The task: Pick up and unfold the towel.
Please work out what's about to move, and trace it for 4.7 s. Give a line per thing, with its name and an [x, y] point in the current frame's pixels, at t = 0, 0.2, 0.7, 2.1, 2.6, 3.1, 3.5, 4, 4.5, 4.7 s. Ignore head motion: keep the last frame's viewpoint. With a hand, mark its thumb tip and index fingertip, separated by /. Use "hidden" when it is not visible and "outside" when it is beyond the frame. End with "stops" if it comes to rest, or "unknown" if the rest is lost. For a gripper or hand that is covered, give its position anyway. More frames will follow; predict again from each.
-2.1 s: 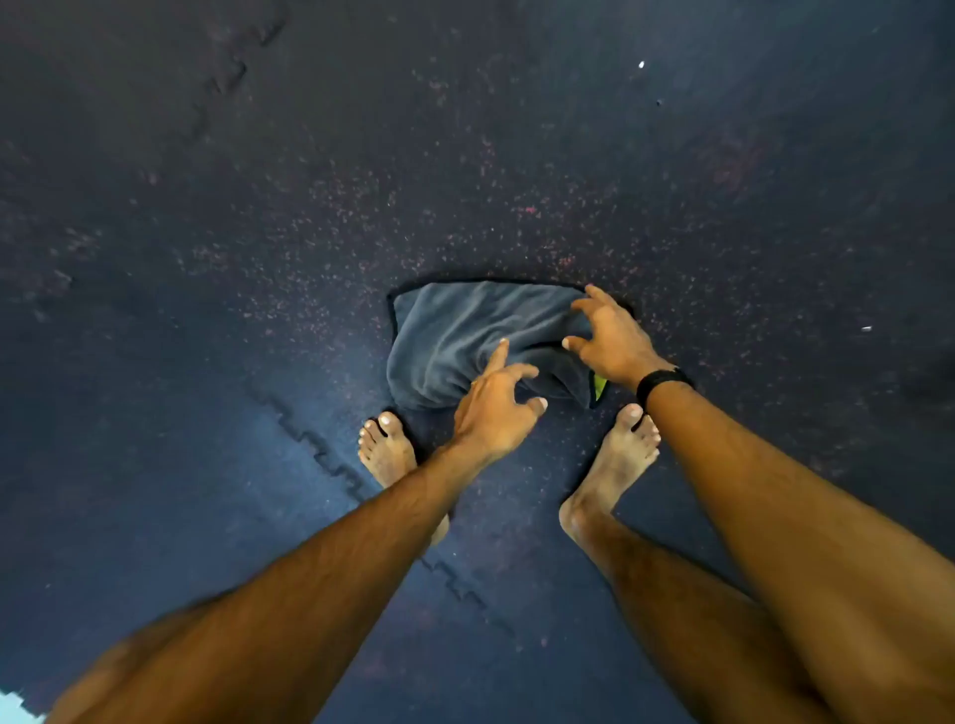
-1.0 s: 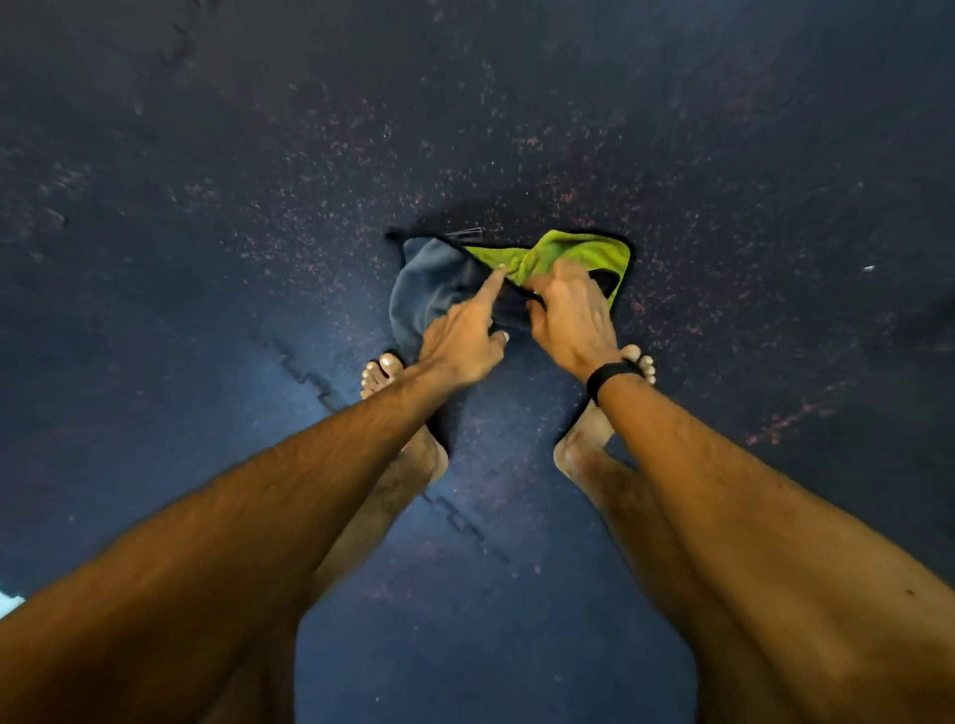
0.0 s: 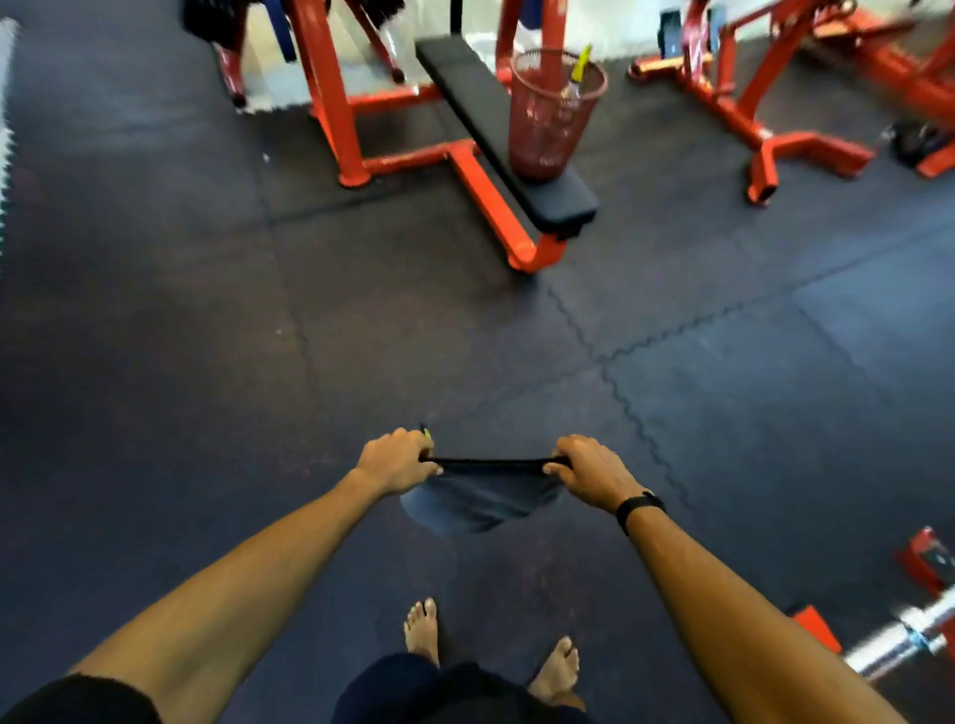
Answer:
gray and green towel: [485, 493] [448, 460] [410, 396] outside outside outside outside outside outside outside
left hand: [441, 465]/[420, 461] [402, 424]/[374, 420] [362, 370]/[356, 366] outside outside outside outside unknown
right hand: [544, 460]/[560, 464] [526, 420]/[539, 423] [466, 337]/[439, 340] outside outside outside outside outside outside outside

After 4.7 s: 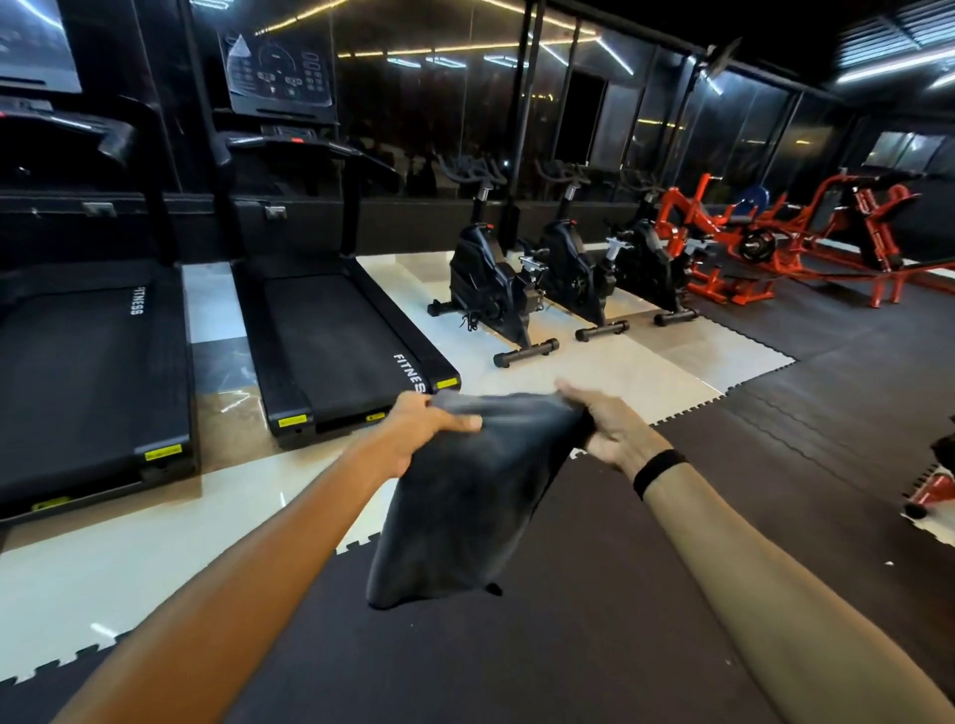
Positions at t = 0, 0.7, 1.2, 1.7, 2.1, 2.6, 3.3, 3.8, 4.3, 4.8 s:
gray and green towel: [469, 493] [466, 490] [480, 462] [469, 456] [459, 437] [492, 397] [518, 346] [495, 311] [485, 299] [502, 293]
left hand: [481, 424]/[469, 413] [433, 430]/[421, 428] [440, 407]/[429, 391] [417, 402]/[390, 363] [410, 403]/[406, 366] [448, 358]/[445, 331] [474, 306]/[477, 303] [448, 268]/[451, 273] [441, 261]/[446, 264] [459, 255]/[464, 257]
right hand: [555, 379]/[547, 388] [532, 416]/[518, 420] [544, 393]/[538, 395] [528, 417]/[536, 372] [522, 407]/[521, 377] [554, 369]/[547, 343] [570, 324]/[557, 302] [542, 288]/[523, 269] [534, 278]/[528, 270] [546, 264]/[543, 258]

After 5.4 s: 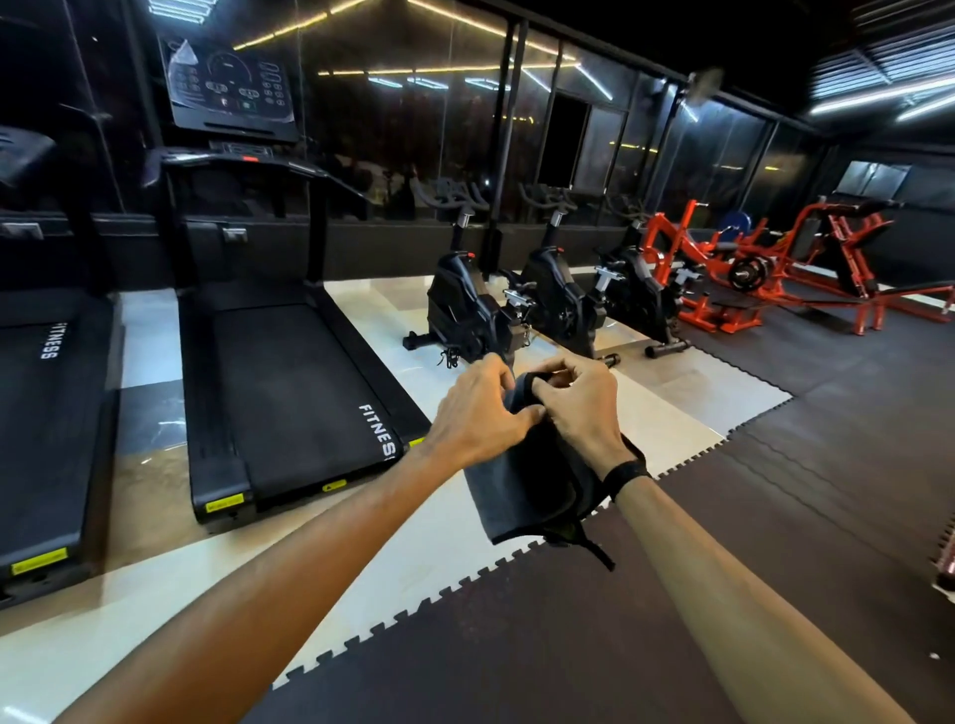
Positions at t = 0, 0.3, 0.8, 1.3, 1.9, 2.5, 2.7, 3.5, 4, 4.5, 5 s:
gray and green towel: [537, 478] [546, 483] [555, 445] [445, 485] [493, 474] [457, 502] [475, 502] [479, 467] [471, 479] [491, 436] [480, 478]
left hand: [544, 413]/[506, 393] [547, 418]/[522, 387] [481, 404]/[482, 397] [481, 403]/[479, 403] [480, 375]/[484, 384] [497, 389]/[492, 398] [491, 394]/[495, 403] [485, 433]/[479, 420] [449, 391]/[441, 380] [468, 292]/[453, 291] [468, 405]/[449, 410]
right hand: [537, 384]/[534, 377] [542, 373]/[545, 369] [570, 384]/[576, 383] [515, 402]/[513, 394] [485, 411]/[483, 375] [493, 416]/[502, 413] [499, 414]/[495, 408] [525, 372]/[527, 371] [548, 389]/[550, 399] [570, 312]/[565, 325] [531, 406]/[529, 410]

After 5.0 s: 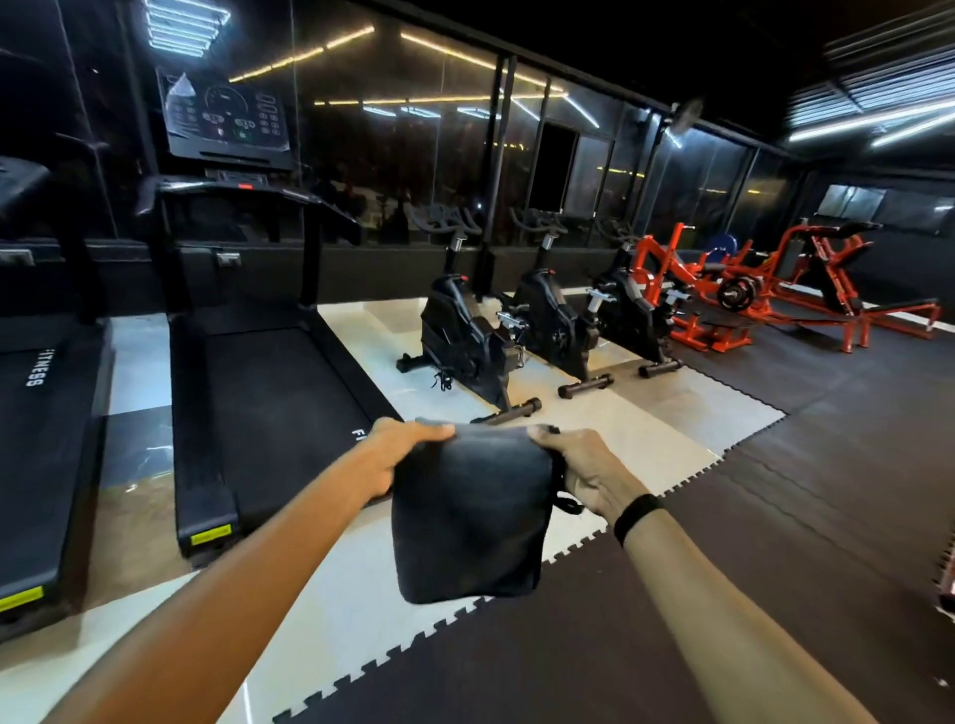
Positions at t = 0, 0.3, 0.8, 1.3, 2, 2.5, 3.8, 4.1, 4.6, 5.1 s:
gray and green towel: [473, 512] [456, 483] [436, 470] [442, 435] [452, 358] [425, 314] [453, 261] [430, 242] [387, 218] [363, 211]
left hand: [460, 437]/[441, 441] [436, 423]/[404, 414] [385, 440]/[380, 380] [408, 386]/[412, 365] [422, 330]/[424, 323] [402, 294]/[401, 288] [436, 246]/[437, 242] [416, 231]/[415, 227] [375, 205]/[374, 203] [354, 197]/[350, 199]
right hand: [524, 436]/[523, 441] [501, 466]/[516, 416] [485, 440]/[492, 410] [489, 389]/[494, 386] [482, 333]/[486, 335] [451, 296]/[454, 297] [468, 250]/[473, 253] [442, 234]/[443, 233] [394, 207]/[394, 206] [362, 208]/[358, 199]

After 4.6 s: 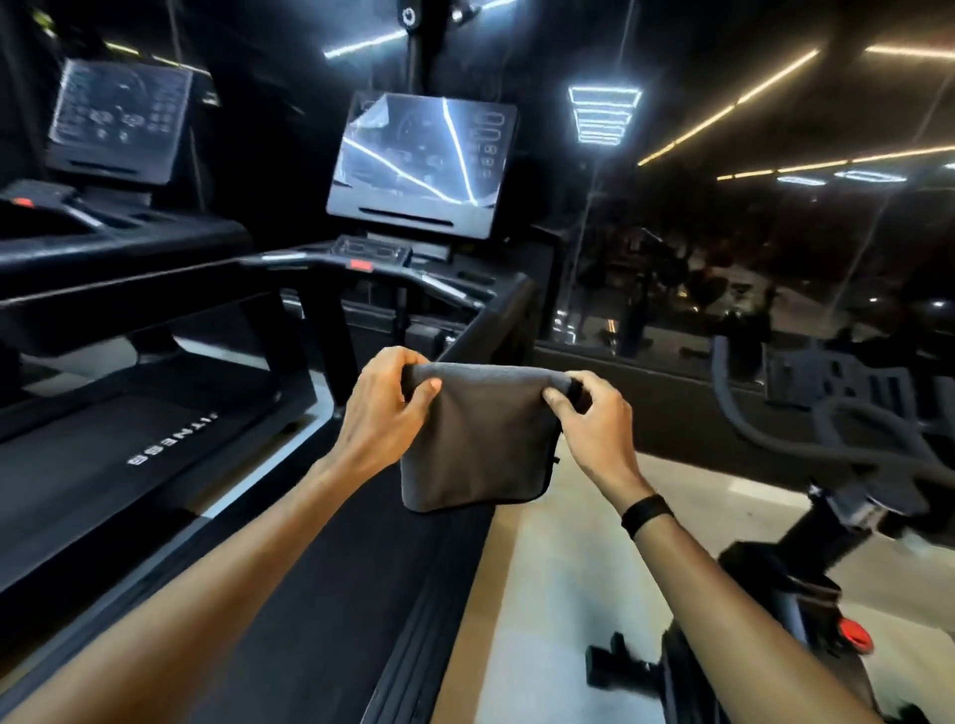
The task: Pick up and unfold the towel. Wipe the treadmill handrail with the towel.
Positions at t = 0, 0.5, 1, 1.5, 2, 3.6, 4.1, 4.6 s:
gray and green towel: [480, 436] [443, 376] [438, 375] [462, 354] [438, 387] hidden [461, 381] [450, 389]
left hand: [433, 380]/[430, 372] [415, 330]/[404, 334] [415, 323]/[411, 344] [408, 336]/[418, 340] [395, 332]/[415, 352] [390, 338]/[410, 354] [387, 340]/[409, 356] [383, 337]/[409, 354]
right hand: [547, 391]/[550, 384] [433, 368]/[468, 330] [432, 367]/[437, 346] [465, 346]/[469, 336] [430, 376]/[431, 360] unknown

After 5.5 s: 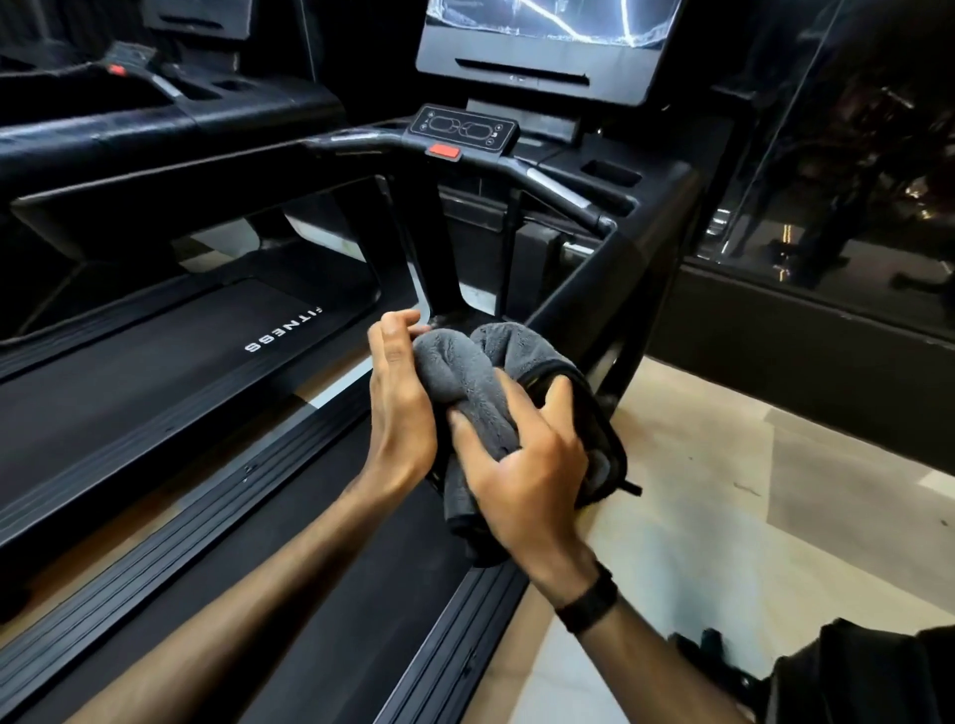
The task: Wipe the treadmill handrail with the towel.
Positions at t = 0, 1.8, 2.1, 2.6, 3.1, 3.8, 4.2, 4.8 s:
gray and green towel: [504, 406] [607, 372] [552, 419] [548, 344] [554, 319] [526, 337] [535, 346] [589, 316]
left hand: [388, 317]/[430, 316] [501, 341]/[497, 337] [482, 312]/[472, 324] [422, 308]/[429, 299] [386, 315]/[419, 303] [347, 326]/[400, 311] [377, 278]/[437, 278] [565, 247]/[548, 257]
right hand: [460, 395]/[494, 356] [618, 342]/[631, 354] [541, 408]/[578, 397] [497, 354]/[517, 335] [511, 307]/[537, 299] [462, 338]/[492, 320] [510, 327]/[541, 323] [578, 307]/[607, 300]

